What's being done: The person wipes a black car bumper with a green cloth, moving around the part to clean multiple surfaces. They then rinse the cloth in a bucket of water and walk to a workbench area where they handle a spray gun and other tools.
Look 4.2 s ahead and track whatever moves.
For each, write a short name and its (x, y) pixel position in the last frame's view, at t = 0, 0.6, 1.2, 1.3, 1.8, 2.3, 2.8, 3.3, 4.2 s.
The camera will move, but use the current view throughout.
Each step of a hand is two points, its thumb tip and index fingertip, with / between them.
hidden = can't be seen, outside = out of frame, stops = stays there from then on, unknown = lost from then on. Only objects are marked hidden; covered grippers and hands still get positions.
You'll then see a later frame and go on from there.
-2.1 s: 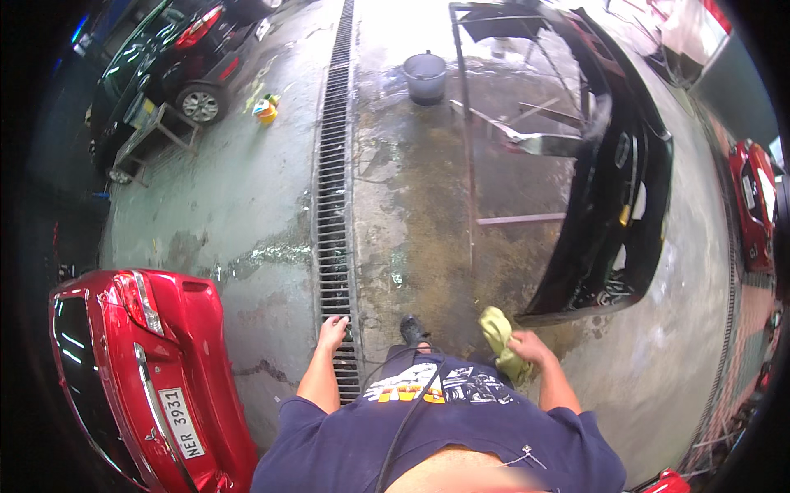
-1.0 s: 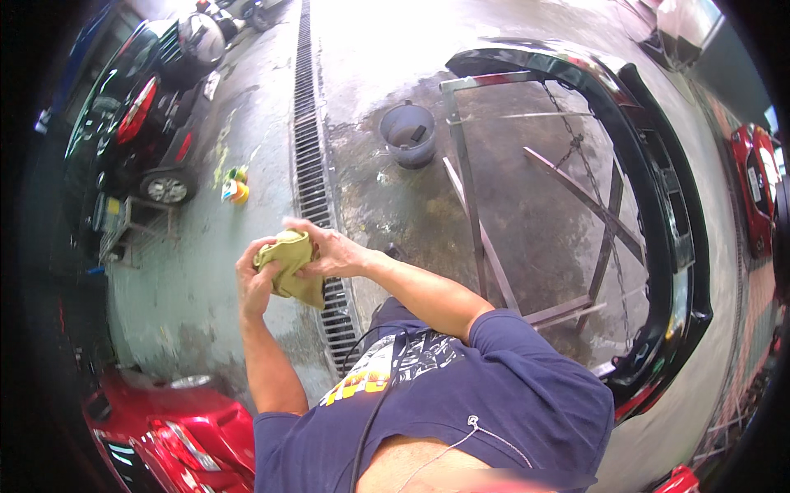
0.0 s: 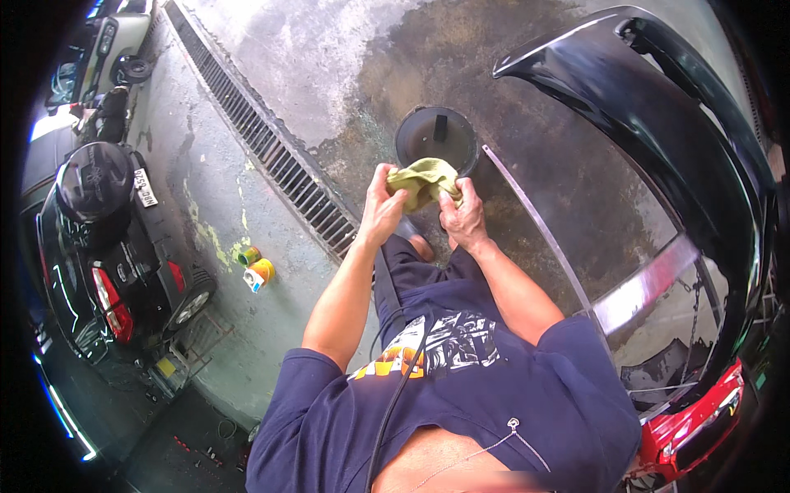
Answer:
green cloth: (426, 181) (444, 145) (438, 152) (433, 153) (439, 154) (434, 148) (428, 142) (434, 159) (446, 146)
left hand: (408, 192)/(398, 175) (429, 142)/(423, 135) (431, 142)/(435, 145) (437, 139)/(441, 147) (437, 140)/(441, 143) (441, 159)/(439, 159) (438, 166)/(436, 157) (417, 139)/(419, 139) (429, 141)/(427, 141)
right hand: (443, 192)/(450, 186) (457, 145)/(463, 143) (432, 152)/(435, 150) (417, 149)/(421, 146) (449, 127)/(454, 139) (447, 164)/(451, 164) (444, 171)/(444, 170) (467, 153)/(448, 148) (458, 153)/(467, 152)

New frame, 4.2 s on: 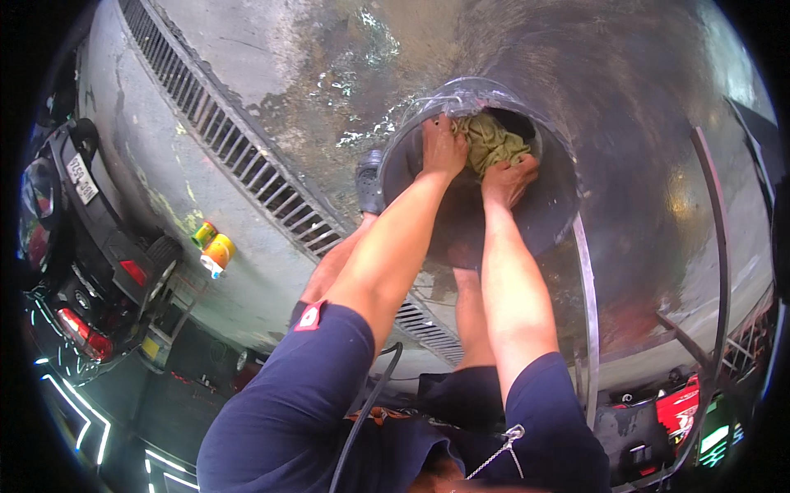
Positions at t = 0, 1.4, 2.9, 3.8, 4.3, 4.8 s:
green cloth: (489, 143) (486, 267) (466, 232) hidden hidden hidden
left hand: (458, 130)/(454, 126) (489, 191)/(505, 198) (471, 264)/(475, 238) (339, 325)/(365, 349) (432, 398)/(403, 397) (464, 296)/(456, 279)
right hand: (508, 159)/(523, 157) (472, 297)/(505, 294) (430, 299)/(434, 298) outside/(370, 471) (355, 347)/(329, 369) (347, 327)/(347, 313)

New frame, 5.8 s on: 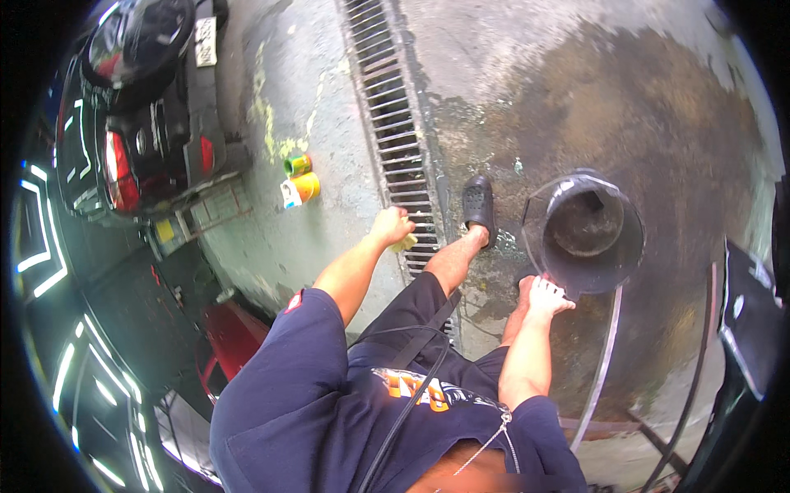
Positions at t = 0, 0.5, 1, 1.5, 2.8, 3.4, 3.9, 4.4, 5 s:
green cloth: (404, 240) (364, 305) (376, 344) (391, 357) hidden hidden hidden hidden hidden
dark plastic bucket: (584, 232) (580, 230) (471, 202) (353, 154) hidden hidden hidden hidden hidden
left hand: (412, 225)/(404, 219) (360, 283)/(353, 280) (369, 336)/(369, 330) (381, 350)/(379, 351) outside unknown
right hand: (579, 302)/(560, 282) (598, 280)/(570, 277) (443, 211)/(465, 226) (333, 174)/(350, 182) unknown

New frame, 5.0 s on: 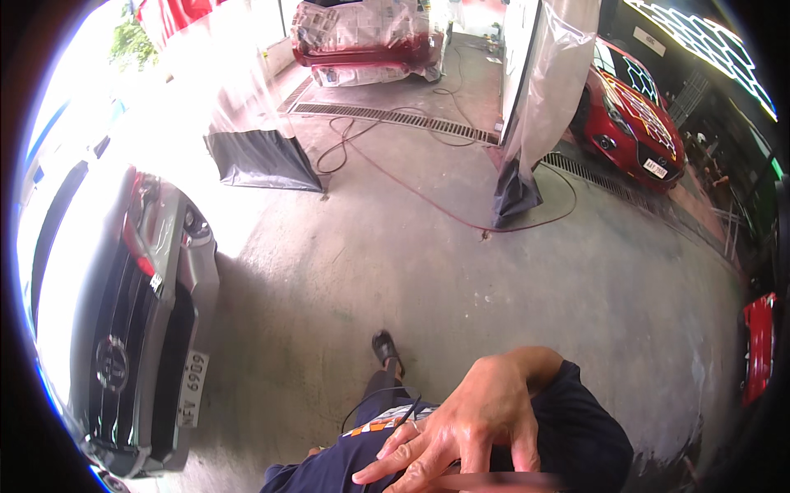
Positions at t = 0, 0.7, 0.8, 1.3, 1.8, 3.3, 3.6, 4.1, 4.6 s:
green cloth: (331, 355) (358, 190) (362, 183) (365, 194) (396, 126) (428, 77) (422, 75) (428, 71) (447, 70)
left hand: (332, 437)/(322, 439) (358, 183)/(347, 187) (361, 177)/(350, 181) (364, 185)/(354, 195) (400, 124)/(396, 129) (428, 73)/(425, 74) (424, 72)/(422, 73) (428, 69)/(428, 71) (448, 67)/(444, 68)
right hand: (541, 490)/outside (439, 101)/(380, 74) (440, 86)/(389, 66) (435, 92)/(429, 98) (481, 133)/(480, 143) (476, 105)/(474, 110) (471, 113)/(465, 115) (474, 109)/(473, 113) (493, 84)/(491, 88)

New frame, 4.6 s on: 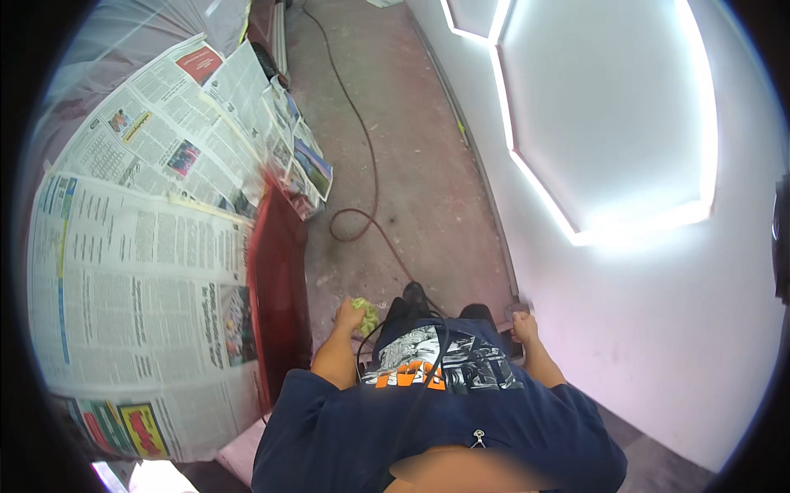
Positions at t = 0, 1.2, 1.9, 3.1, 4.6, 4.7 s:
green cloth: (365, 316) (339, 22) outside outside outside outside
left hand: (363, 307)/(350, 296) (337, 14)/(337, 14) outside outside outside outside
right hand: (514, 310)/(511, 314) (427, 46)/(429, 49) outside outside outside outside

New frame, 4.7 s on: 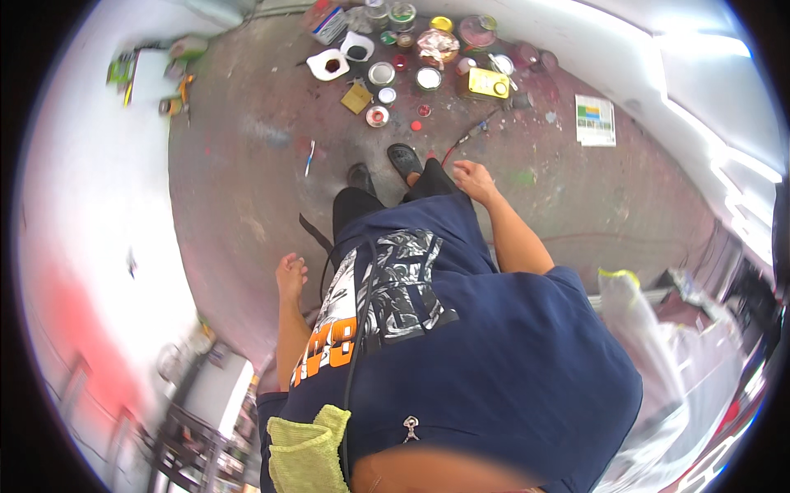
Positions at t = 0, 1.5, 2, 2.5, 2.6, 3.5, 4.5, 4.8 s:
paint spray gun: (501, 110) (501, 110) (501, 110) (501, 110) (501, 110) (505, 109) (525, 118) (521, 118)
red air hose: (447, 153) (447, 153) (447, 153) (447, 153) (447, 153) (442, 181) (454, 181) (451, 186)
left hand: (302, 259)/(296, 254) (338, 151)/(337, 137) (404, 107)/(400, 97) (452, 140)/(448, 133) (451, 145)/(446, 138) (464, 147)/(461, 143) (480, 146)/(480, 137) (479, 144)/(474, 141)
right hand: (457, 173)/(456, 167) (503, 235)/(505, 230) (522, 211)/(524, 206) (482, 147)/(483, 147) (474, 136)/(477, 137) (474, 122)/(476, 125) (497, 122)/(498, 126) (493, 122)/(494, 125)

